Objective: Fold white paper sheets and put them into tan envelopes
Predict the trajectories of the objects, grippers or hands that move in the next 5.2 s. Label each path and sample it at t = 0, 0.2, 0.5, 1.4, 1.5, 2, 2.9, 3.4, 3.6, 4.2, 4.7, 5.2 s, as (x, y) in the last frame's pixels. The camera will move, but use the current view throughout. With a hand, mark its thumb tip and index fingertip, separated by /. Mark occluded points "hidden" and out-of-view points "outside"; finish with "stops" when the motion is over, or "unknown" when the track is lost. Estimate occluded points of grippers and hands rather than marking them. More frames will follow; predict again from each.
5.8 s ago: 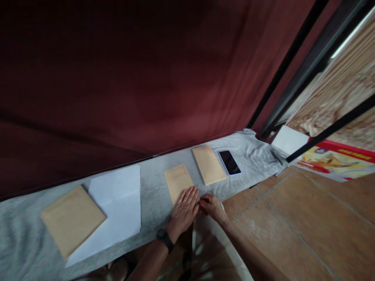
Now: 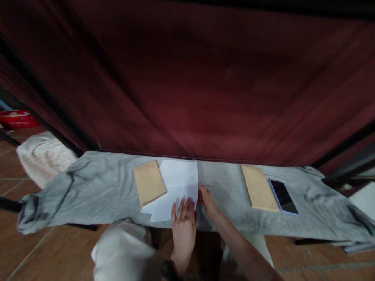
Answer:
white paper sheet: (177, 189) (191, 191) (216, 193) (218, 193) (217, 193) (217, 194) (220, 193) (220, 198) (223, 201) (222, 199) (218, 193) (216, 192)
left hand: (189, 213)/(194, 202) (204, 222)/(213, 210) (206, 221)/(214, 210) (220, 198)/(217, 186) (220, 188)/(216, 179) (210, 181)/(204, 172) (216, 225)/(216, 207) (210, 230)/(215, 229) (202, 228)/(207, 226) (203, 211)/(200, 215) (198, 193)/(198, 198) (199, 193)/(196, 194)
right hand: (199, 186)/(193, 190) (212, 192)/(210, 192) (232, 195)/(231, 195) (217, 197)/(213, 186) (217, 192)/(213, 181) (224, 175)/(225, 169) (232, 227)/(230, 209) (243, 228)/(235, 224) (246, 227)/(240, 225) (244, 211)/(239, 213) (235, 192)/(233, 195) (235, 192)/(235, 192)

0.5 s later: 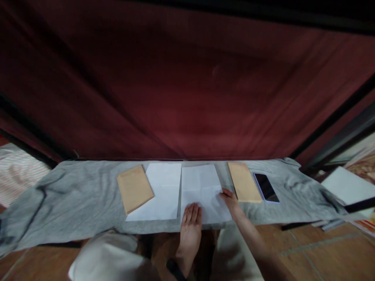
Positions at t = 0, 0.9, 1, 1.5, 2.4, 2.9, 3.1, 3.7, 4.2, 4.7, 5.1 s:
white paper sheet: (203, 192) (205, 192) (204, 193) (205, 194) (206, 192) (205, 197) (207, 199) (207, 198) (204, 192) stops
left hand: (194, 221)/(202, 209) (207, 196)/(205, 185) (208, 187)/(204, 178) (198, 181)/(192, 173) (204, 223)/(204, 206) (198, 230)/(204, 228) (190, 229)/(195, 226) (190, 212)/(189, 216) (186, 194)/(186, 199) (187, 194)/(184, 195) (188, 194)/(184, 194)
right hand: (219, 193)/(218, 192) (206, 196)/(201, 186) (206, 191)/(201, 181) (212, 174)/(213, 167) (221, 224)/(217, 206) (230, 223)/(222, 220) (232, 222)/(227, 221) (230, 206)/(226, 209) (222, 189)/(221, 192) (222, 189)/(223, 189) (209, 194)/(208, 185)

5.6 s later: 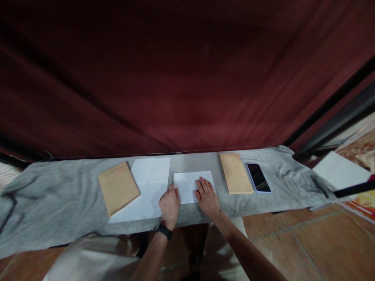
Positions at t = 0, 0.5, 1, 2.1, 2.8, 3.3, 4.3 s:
left hand: (174, 190)/(173, 189) (194, 190)/(193, 179) (189, 188)/(187, 177) (187, 186)/(181, 177) (182, 190)/(176, 181) unknown
right hand: (197, 192)/(197, 181) (198, 185)/(196, 177) (195, 184)/(194, 175) (203, 185)/(204, 175) (203, 192)/(205, 180) (203, 194)/(205, 182) (211, 202)/(210, 202)

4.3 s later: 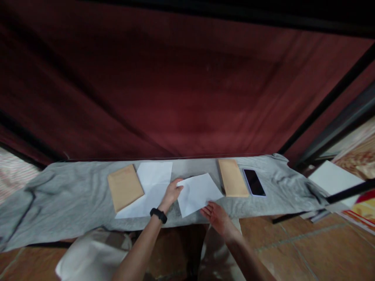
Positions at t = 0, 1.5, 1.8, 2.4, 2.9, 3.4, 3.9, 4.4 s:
left hand: (182, 188)/(185, 183) (193, 194)/(190, 183) (191, 194)/(188, 184) (191, 195)/(189, 184) (199, 193)/(199, 183) (199, 214)/(201, 200) (192, 216)/(191, 201) (183, 199)/(179, 192)
right hand: (209, 202)/(208, 203) (203, 191)/(202, 182) (201, 189)/(200, 181) (202, 196)/(200, 185) (204, 197)/(201, 187) (203, 196)/(201, 187) (204, 201)/(202, 190) (210, 205)/(211, 193)

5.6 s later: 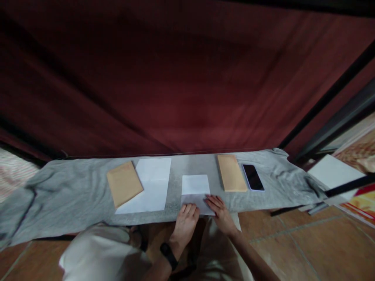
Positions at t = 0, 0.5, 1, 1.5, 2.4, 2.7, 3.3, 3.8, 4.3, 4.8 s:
white paper sheet: (196, 194) (196, 196) (196, 190) (196, 187) stops
left hand: (194, 213)/(199, 212) (180, 216)/(191, 210) (185, 197)/(184, 202) (185, 190)/(184, 194) (183, 187)/(183, 190) (183, 186)/(182, 189) (183, 185)/(182, 188) (183, 185)/(182, 187) (188, 186)/(186, 180) (192, 192)/(193, 180)
right hand: (217, 213)/(204, 199) (217, 213)/(205, 206) (210, 197)/(209, 200) (209, 190)/(209, 192) (207, 185)/(210, 186) (207, 183)/(210, 185) (207, 181)/(209, 181) (196, 188)/(196, 180) (197, 190)/(199, 180) (189, 183)/(187, 176)

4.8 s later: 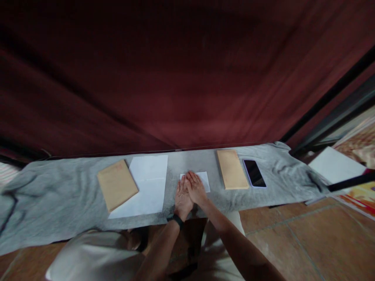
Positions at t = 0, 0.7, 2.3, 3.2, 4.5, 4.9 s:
white paper sheet: (195, 183) (194, 183) (188, 186) stops
left hand: (190, 191)/(192, 178) (185, 188)/(181, 178) unknown
right hand: (187, 181)/(186, 174) (203, 186)/(206, 176) (198, 187)/(194, 179) (197, 189)/(197, 178) (188, 188)/(185, 179) (195, 186)/(195, 176)

